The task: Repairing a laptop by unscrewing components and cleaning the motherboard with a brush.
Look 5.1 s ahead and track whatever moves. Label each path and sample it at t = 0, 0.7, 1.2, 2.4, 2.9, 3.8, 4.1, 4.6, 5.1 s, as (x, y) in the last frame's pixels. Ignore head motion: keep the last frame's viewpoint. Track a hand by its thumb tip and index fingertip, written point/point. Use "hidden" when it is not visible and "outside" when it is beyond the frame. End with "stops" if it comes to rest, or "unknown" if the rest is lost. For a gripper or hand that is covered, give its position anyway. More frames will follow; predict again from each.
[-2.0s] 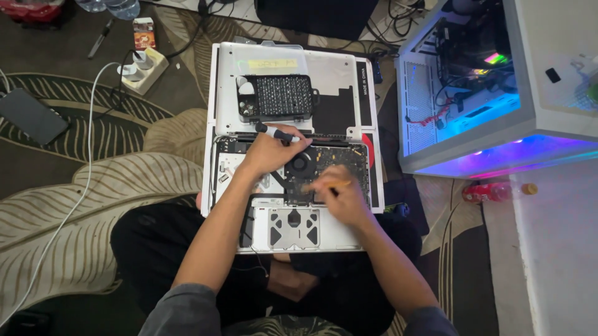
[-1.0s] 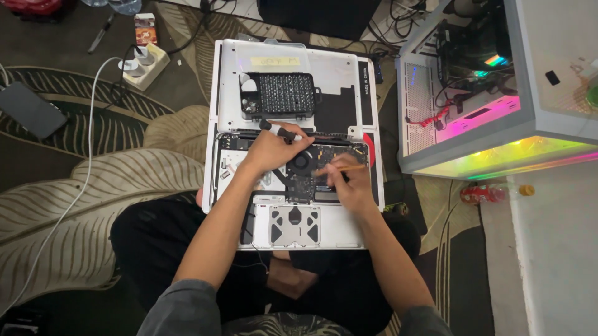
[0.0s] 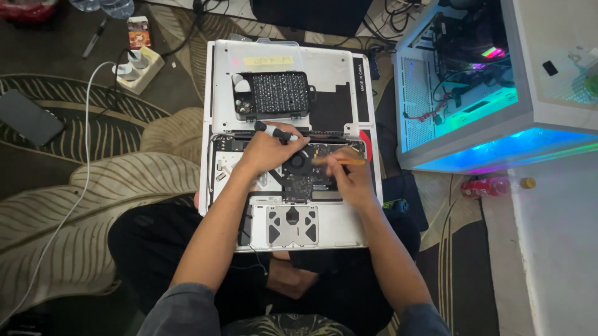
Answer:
right hand: (328, 158)/(326, 171) (335, 151)/(327, 161) stops

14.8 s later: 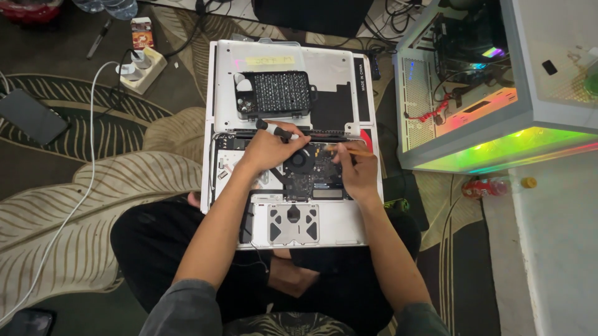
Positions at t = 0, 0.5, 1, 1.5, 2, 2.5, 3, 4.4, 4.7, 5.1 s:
small orange-handled brush: (350, 151) (349, 152) (343, 154) (341, 154) (336, 158) stops
left hand: (299, 146)/(301, 147) (301, 147)/(302, 147) (299, 143)/(302, 145) (300, 143)/(302, 147) (302, 146)/(303, 147) (305, 147)/(303, 148) (308, 145)/(304, 147) (304, 160)/(309, 148) stops
right hand: (341, 145)/(334, 153) (341, 145)/(332, 153) (340, 149)/(330, 156) (333, 151)/(325, 147) (329, 159)/(320, 152) (327, 159)/(320, 150) stops

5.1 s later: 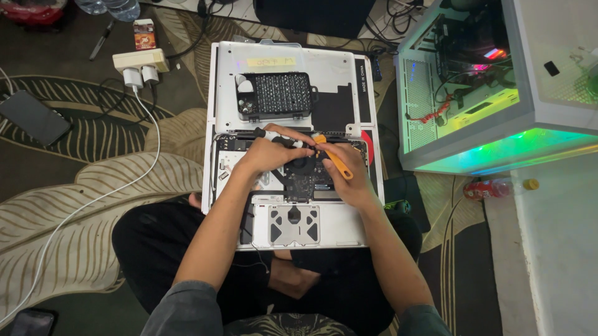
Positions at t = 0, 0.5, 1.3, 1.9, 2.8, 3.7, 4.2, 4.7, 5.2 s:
small orange-handled brush: (333, 157) (335, 157) (338, 166) stops
right hand: (327, 161)/(319, 146) (328, 160)/(322, 148) (322, 164)/(324, 159) stops

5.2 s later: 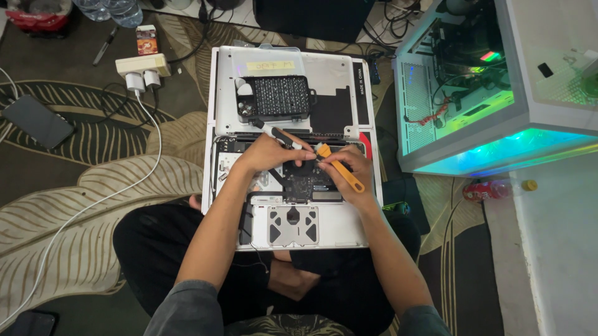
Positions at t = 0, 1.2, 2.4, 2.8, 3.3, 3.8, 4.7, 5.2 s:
small orange-handled brush: (340, 168) (338, 168) (336, 169) (337, 168) (344, 156) stops
left hand: (310, 159)/(311, 153) (312, 164)/(312, 155) (313, 165)/(314, 158) (313, 162)/(313, 155) (305, 142)/(306, 136) (303, 148)/(305, 146) stops
right hand: (322, 165)/(325, 161) (322, 165)/(324, 161) (320, 168)/(322, 163) (322, 167)/(324, 162) (335, 152)/(330, 161) stops

